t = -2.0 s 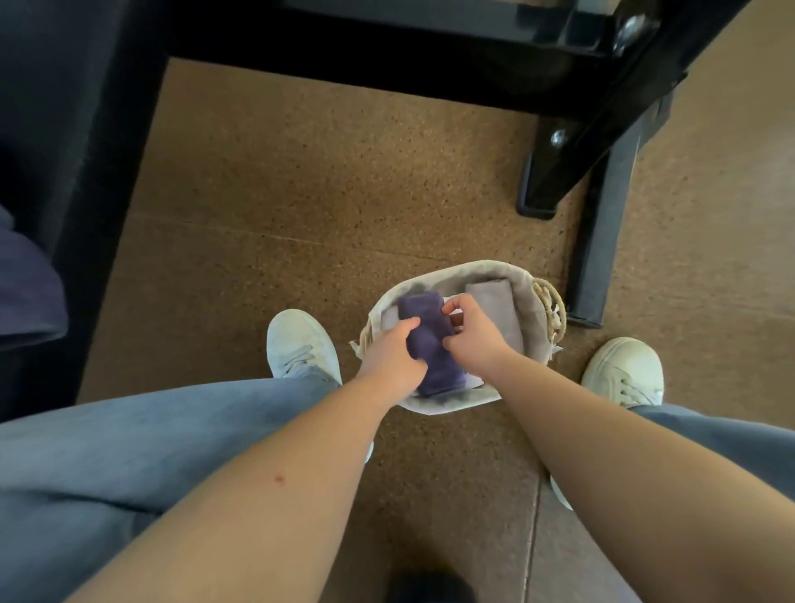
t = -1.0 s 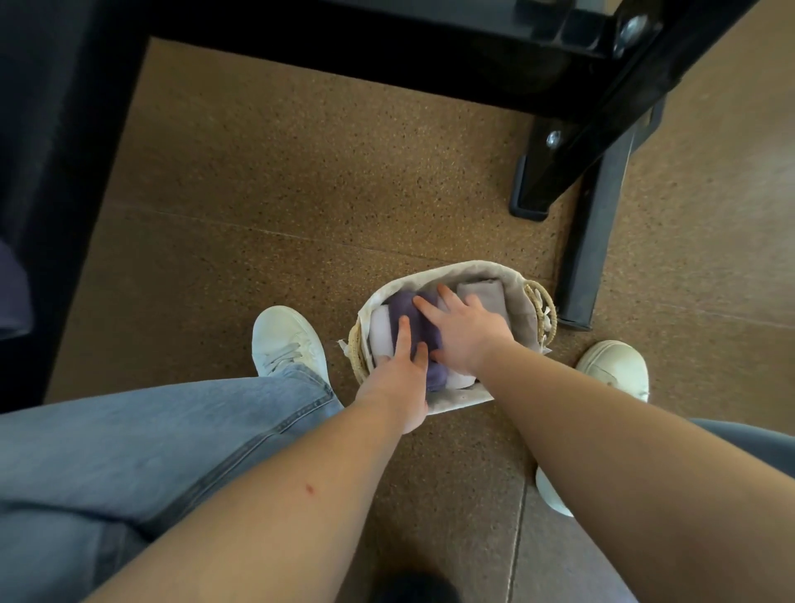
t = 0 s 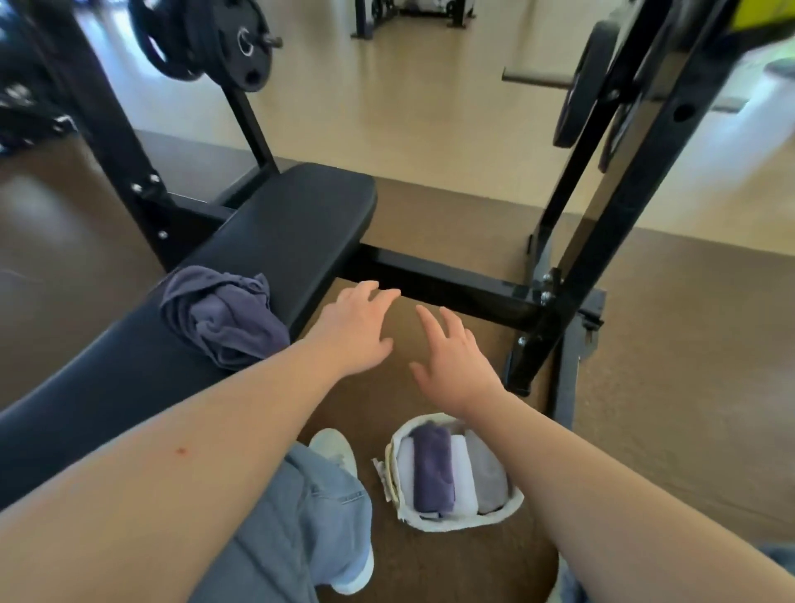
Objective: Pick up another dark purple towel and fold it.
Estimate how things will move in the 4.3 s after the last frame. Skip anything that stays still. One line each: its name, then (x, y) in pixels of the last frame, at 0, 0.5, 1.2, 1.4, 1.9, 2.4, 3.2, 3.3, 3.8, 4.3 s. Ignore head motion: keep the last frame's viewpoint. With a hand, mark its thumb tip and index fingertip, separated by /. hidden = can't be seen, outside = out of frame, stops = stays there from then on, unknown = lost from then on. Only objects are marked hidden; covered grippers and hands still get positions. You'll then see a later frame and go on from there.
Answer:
dark purple towel: (224, 317) (224, 317) (238, 320) (269, 322) (455, 350) (485, 347) (514, 365) (506, 359) (479, 347) (498, 343)
left hand: (394, 335)/(398, 282) (258, 297)/(251, 257) (230, 266)/(242, 263) (270, 253)/(277, 233) (392, 218)/(393, 246) (445, 257)/(438, 259) (534, 329)/(523, 324) (519, 309)/(511, 321) (467, 282)/(475, 288) (470, 322)/(473, 270)
right hand: (411, 359)/(420, 299) (252, 351)/(262, 281) (228, 336)/(246, 272) (312, 275)/(292, 262) (449, 270)/(440, 264) (596, 346)/(593, 353) (516, 287)/(510, 309) (509, 286)/(499, 281) (486, 311)/(484, 307) (537, 273)/(530, 268)

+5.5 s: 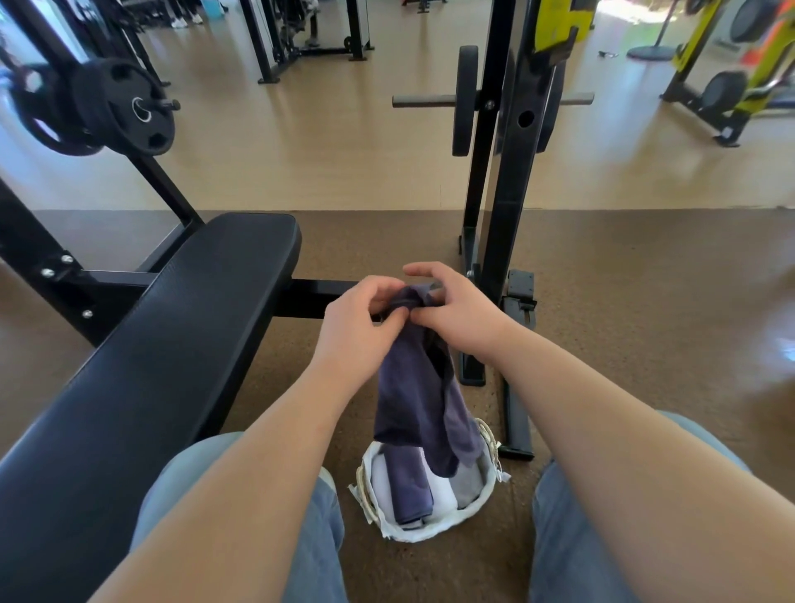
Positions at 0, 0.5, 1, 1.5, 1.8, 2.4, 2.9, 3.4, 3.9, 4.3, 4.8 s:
dark purple towel: (417, 379) (409, 376) (413, 388) (425, 382) (405, 379) (409, 382) (410, 346) (397, 356) (396, 395) (418, 345) (377, 396)
left hand: (403, 310)/(404, 283) (407, 307)/(405, 302) (397, 311)/(402, 294) (404, 335)/(410, 338) (369, 327)/(386, 325) (384, 329)/(393, 314) (378, 324)/(383, 327) (369, 320)/(379, 319) (393, 332)/(392, 320) (384, 326)/(381, 304) (391, 320)/(389, 301)
right hand: (414, 312)/(404, 272) (417, 284)/(394, 303) (420, 295)/(405, 302) (445, 260)/(431, 253) (434, 290)/(429, 289) (409, 313)/(399, 314) (420, 278)/(412, 278) (406, 318)/(409, 296) (410, 312)/(407, 319) (446, 285)/(438, 290) (408, 312)/(403, 299)

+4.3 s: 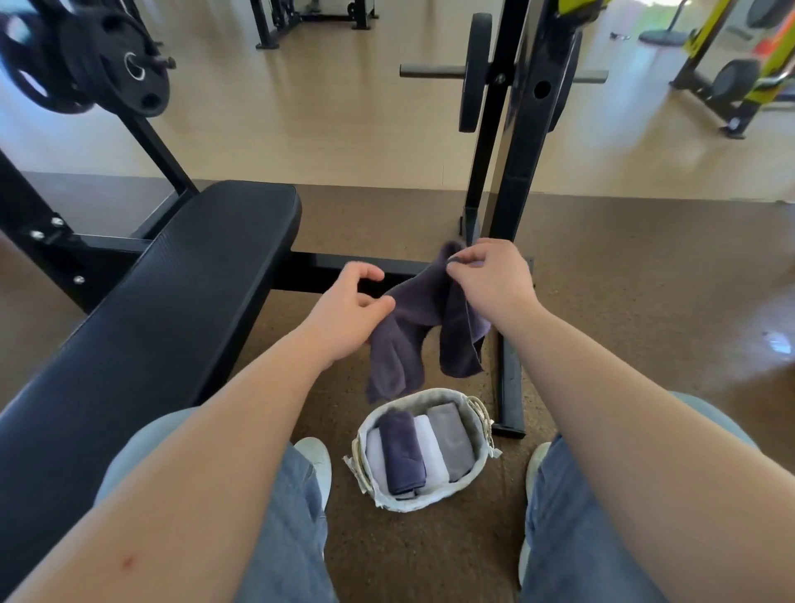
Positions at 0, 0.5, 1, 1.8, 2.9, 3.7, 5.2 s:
dark purple towel: (422, 317) (381, 366) (409, 352) (410, 360) (408, 355) (406, 363) (407, 378)
left hand: (388, 297)/(386, 275) (396, 291)/(395, 271) (378, 266)/(380, 279) (383, 281)/(396, 266) (402, 283)/(402, 274) (400, 284)/(399, 273) (412, 305)/(406, 304)
right hand: (452, 258)/(444, 263) (415, 282)/(409, 269) (402, 289)/(400, 299) (418, 291)/(391, 281) (418, 282)/(407, 268) (416, 285)/(407, 272) (418, 295)/(405, 291)

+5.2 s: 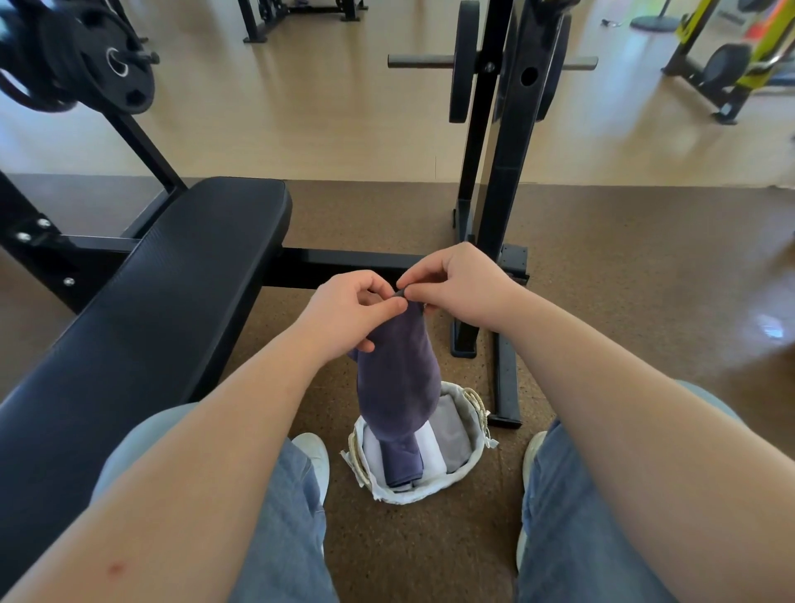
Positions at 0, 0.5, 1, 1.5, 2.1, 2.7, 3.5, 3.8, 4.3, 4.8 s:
dark purple towel: (397, 370) (419, 341) (418, 322) (423, 326) (415, 335) (406, 308) (408, 315) (408, 325) (419, 398) (406, 360)
left hand: (402, 297)/(395, 297) (366, 345)/(367, 325) (356, 331)/(349, 324) (328, 304)/(339, 298) (321, 300)/(320, 306) (303, 255)/(306, 286) (305, 271)/(304, 265) (317, 288)/(302, 267) (413, 314)/(413, 311) (355, 274)/(353, 281)
right hand: (407, 287)/(394, 283) (443, 255)/(431, 250) (460, 238)/(450, 228) (513, 249)/(497, 244) (518, 269)/(501, 270) (518, 249)/(504, 245) (518, 243)/(508, 233) (477, 251)/(467, 241) (420, 301)/(412, 291) (423, 351)/(423, 354)

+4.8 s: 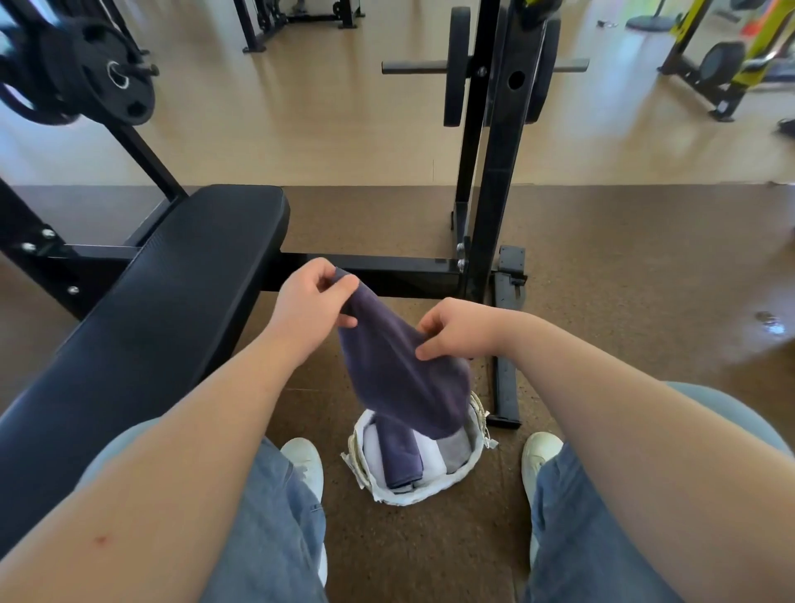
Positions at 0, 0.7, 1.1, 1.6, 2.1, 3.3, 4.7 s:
dark purple towel: (400, 361) (376, 338) (385, 323) (388, 328) (386, 323) (400, 344) (412, 346)
left hand: (349, 276)/(347, 283) (278, 273)/(269, 264) (282, 280)/(269, 270) (287, 276)/(278, 270) (293, 266)/(291, 265) (386, 282)/(382, 282) (399, 293)/(419, 267)
right hand: (418, 351)/(418, 354) (459, 298)/(457, 288) (472, 270)/(472, 258) (486, 263)/(479, 257) (497, 260)/(482, 254) (410, 269)/(407, 263) (413, 278)/(412, 259)

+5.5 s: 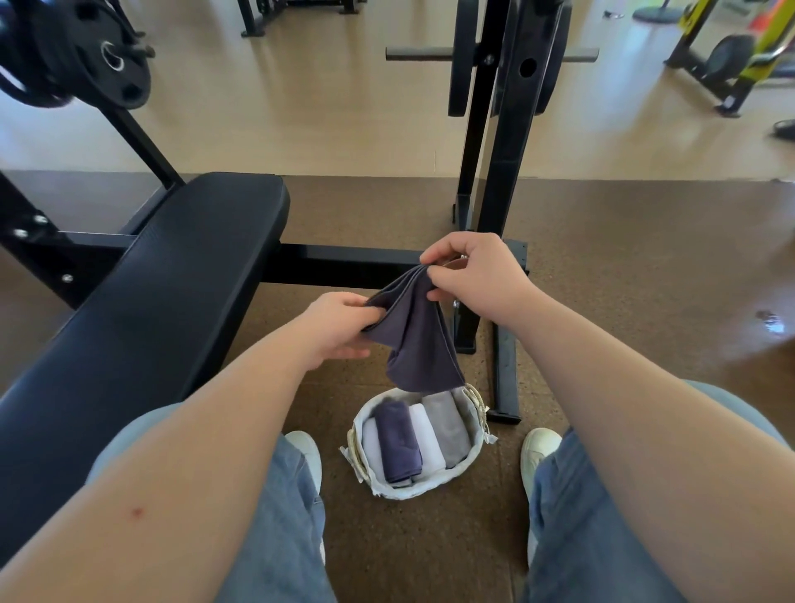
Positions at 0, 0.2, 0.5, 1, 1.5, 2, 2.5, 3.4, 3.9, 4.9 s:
dark purple towel: (416, 327) (405, 340) (386, 333) (389, 330) (387, 322) (394, 334) (393, 334) (398, 329) (398, 326) (396, 318)
left hand: (383, 312)/(382, 308) (347, 309)/(353, 300) (339, 295)/(349, 291) (353, 289)/(358, 287) (345, 286)/(352, 285) (342, 295)/(356, 283) (350, 307)/(350, 294) (358, 280)/(352, 255) (362, 324)/(357, 263) (364, 282)/(359, 251)
right hand: (435, 271)/(423, 261) (436, 279)/(421, 269) (433, 277)/(418, 264) (434, 278)/(429, 262) (427, 303)/(424, 289) (433, 282)/(419, 276) (439, 297)/(422, 295) (424, 268)/(417, 256) (429, 314)/(425, 258) (432, 267)/(425, 253)

